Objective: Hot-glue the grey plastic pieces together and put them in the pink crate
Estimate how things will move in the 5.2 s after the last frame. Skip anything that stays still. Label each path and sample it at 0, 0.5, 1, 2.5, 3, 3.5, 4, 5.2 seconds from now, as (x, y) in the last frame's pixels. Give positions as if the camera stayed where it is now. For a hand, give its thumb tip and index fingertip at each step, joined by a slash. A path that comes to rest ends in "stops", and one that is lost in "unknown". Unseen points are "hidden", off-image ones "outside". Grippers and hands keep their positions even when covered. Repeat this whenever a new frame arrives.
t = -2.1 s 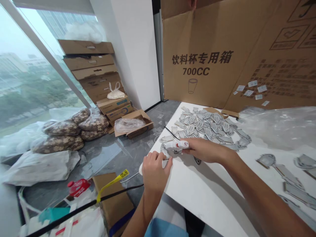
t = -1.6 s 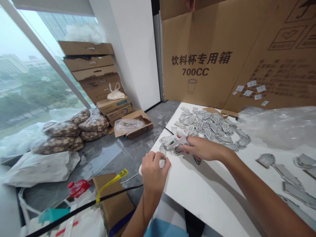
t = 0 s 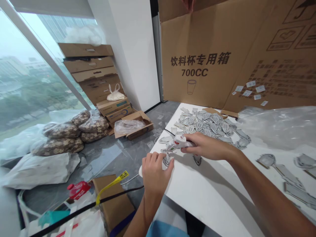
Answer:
white hot glue gun: (180, 143) (177, 145) (178, 146) (181, 140) (202, 106) (201, 105) (188, 122) (188, 146)
grey fish-shaped plastic piece: (167, 159) (167, 160) (167, 160) (166, 160) (167, 154) (167, 152) stops
grey fish-shaped plastic piece: (197, 159) (197, 159) (197, 159) (197, 159) (197, 159) (197, 159) (189, 164) (175, 162)
left hand: (169, 159)/(166, 158) (169, 159)/(167, 159) (169, 159)/(166, 159) (169, 158)/(169, 158) (170, 158)/(167, 153) (202, 182)/(205, 165) (183, 171)/(195, 170) (177, 162)/(179, 163)
right hand: (182, 149)/(188, 150) (182, 152)/(185, 152) (182, 153)/(187, 153) (183, 142)/(193, 148) (196, 113)/(199, 120) (195, 112)/(197, 115) (190, 128)/(197, 130) (197, 151)/(196, 151)

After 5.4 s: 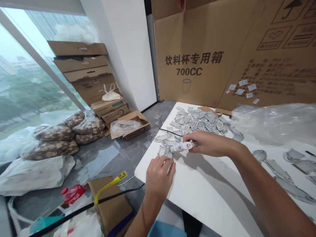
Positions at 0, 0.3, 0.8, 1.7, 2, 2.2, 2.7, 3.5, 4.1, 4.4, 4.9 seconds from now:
white hot glue gun: (183, 146) (183, 146) (182, 144) (181, 143) (181, 143) (182, 143) (181, 141) (196, 112) (196, 111) (193, 115) (186, 139)
grey fish-shaped plastic piece: (169, 162) (169, 160) (169, 159) (170, 158) (169, 158) (169, 158) (169, 156) (171, 158) (183, 170) (178, 170) (177, 168)
left hand: (172, 162)/(174, 164) (172, 162)/(174, 164) (173, 163)/(174, 163) (173, 162)/(174, 163) (173, 162)/(174, 163) (172, 162)/(174, 164) (172, 162)/(174, 164) (178, 168)/(178, 168) (181, 175)/(186, 162) (184, 175)/(181, 162) (181, 171)/(178, 165)
right hand: (192, 151)/(190, 150) (191, 152)/(191, 153) (192, 151)/(195, 150) (191, 152)/(193, 151) (190, 152)/(193, 151) (190, 152)/(193, 151) (188, 149)/(197, 149) (194, 120)/(198, 125) (193, 119)/(197, 123) (191, 122)/(199, 128) (190, 146)/(195, 145)

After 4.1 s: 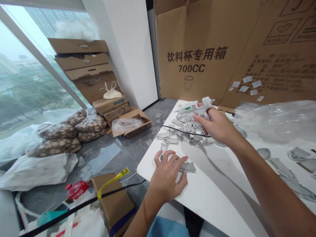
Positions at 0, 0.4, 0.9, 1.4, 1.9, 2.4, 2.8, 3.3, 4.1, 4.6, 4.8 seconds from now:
white hot glue gun: (198, 108) (195, 112) (188, 136) (189, 141) (188, 143) (186, 144) (185, 143) (185, 142) (185, 141) (185, 136) (188, 131)
grey fish-shaped plastic piece: (186, 167) (180, 167) (178, 165) (178, 165) (177, 162) (178, 161) (177, 161) (177, 161) (176, 161) (176, 160) (175, 158)
left hand: (183, 172)/(188, 159) (186, 172)/(183, 159) (183, 168)/(180, 162) (181, 170)/(179, 164) (181, 164)/(177, 159) (181, 164)/(178, 159) (181, 164)/(178, 159) (181, 163)/(178, 159) (178, 164)/(177, 158) stops
right hand: (195, 116)/(199, 121) (194, 119)/(201, 125) (193, 143)/(197, 142) (197, 148)/(197, 147) (197, 150)/(198, 149) (195, 152)/(195, 150) (194, 154)/(197, 152) (193, 154)/(201, 153) (193, 154)/(196, 151) (192, 143)/(199, 145) (193, 134)/(200, 137)

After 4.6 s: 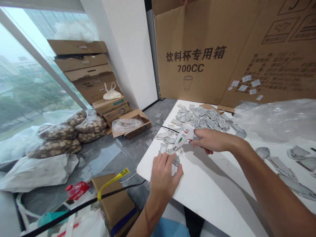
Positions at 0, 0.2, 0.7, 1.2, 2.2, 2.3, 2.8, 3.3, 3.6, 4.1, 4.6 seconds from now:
white hot glue gun: (185, 136) (187, 130) (234, 81) (215, 74) (237, 64) (242, 62) (234, 65) (234, 67) (229, 68) (222, 73) (215, 73)
grey fish-shaped plastic piece: (163, 149) (163, 149) (163, 149) (163, 149) (163, 149) (163, 149) (163, 149) (163, 149) (176, 154) (179, 143) hidden
grey fish-shaped plastic piece: (175, 160) (174, 158) (180, 152) (193, 144) (193, 144) (193, 144) (193, 144) (193, 144) (193, 144) (194, 151) (200, 145)
left hand: (177, 164)/(177, 157) (176, 164)/(177, 157) (177, 161)/(181, 152) (207, 164)/(209, 154) (194, 154)/(188, 138) (177, 150)/(165, 130) (188, 147)/(172, 129) (171, 179)/(166, 133) (177, 173)/(174, 128) (194, 165)/(176, 127) (203, 155)/(178, 128)
right hand: (192, 143)/(199, 145) (193, 134)/(200, 137) (216, 92)/(217, 92) (208, 92)/(206, 90) (223, 83)/(218, 78) (228, 82)/(226, 73) (221, 85)/(218, 77) (221, 85)/(219, 79) (218, 86)/(219, 74) (212, 88)/(212, 85) (208, 90)/(207, 85)

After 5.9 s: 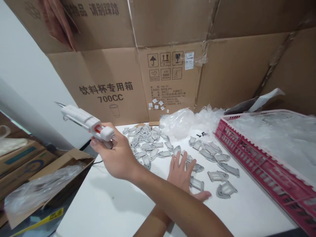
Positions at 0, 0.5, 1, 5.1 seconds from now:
white hot glue gun: (88, 123) (86, 120) (83, 122) (113, 129)
left hand: (210, 197)/(195, 160) (217, 191)/(205, 165) (219, 188)/(203, 160) (225, 203)/(225, 179)
right hand: (83, 141)/(89, 132) (90, 142)/(88, 129) (85, 143)/(85, 129) (112, 145)/(114, 138)

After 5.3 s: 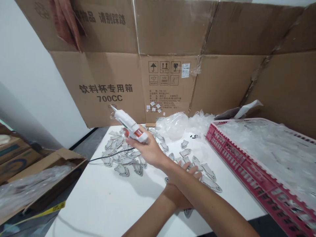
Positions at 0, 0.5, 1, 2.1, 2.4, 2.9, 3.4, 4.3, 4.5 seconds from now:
white hot glue gun: (129, 126) (83, 154) (91, 150) (108, 153) (92, 171) (79, 189) (75, 205) (77, 208) (76, 207)
grey fish-shaped plastic piece: hidden hidden hidden (89, 208) (80, 217) (62, 229) outside outside outside
grey fish-shaped plastic piece: hidden (179, 180) (154, 198) (113, 203) stops
grey fish-shaped plastic piece: (188, 211) (166, 220) (140, 231) (109, 236) stops
left hand: (205, 205)/(205, 178) (177, 197)/(176, 174) (148, 228)/(150, 197) (100, 216)/(99, 203) (75, 233)/(82, 225) (68, 227)/(69, 229) (69, 229)/(72, 231) (75, 227)/(71, 234) (75, 228)/(70, 236)
right hand: (122, 142)/(125, 134) (81, 170)/(87, 163) (91, 164)/(96, 159) (98, 163)/(107, 160) (86, 181)/(103, 180) (78, 197)/(99, 191) (73, 213)/(97, 202) (81, 215)/(95, 210) (78, 215)/(95, 208)

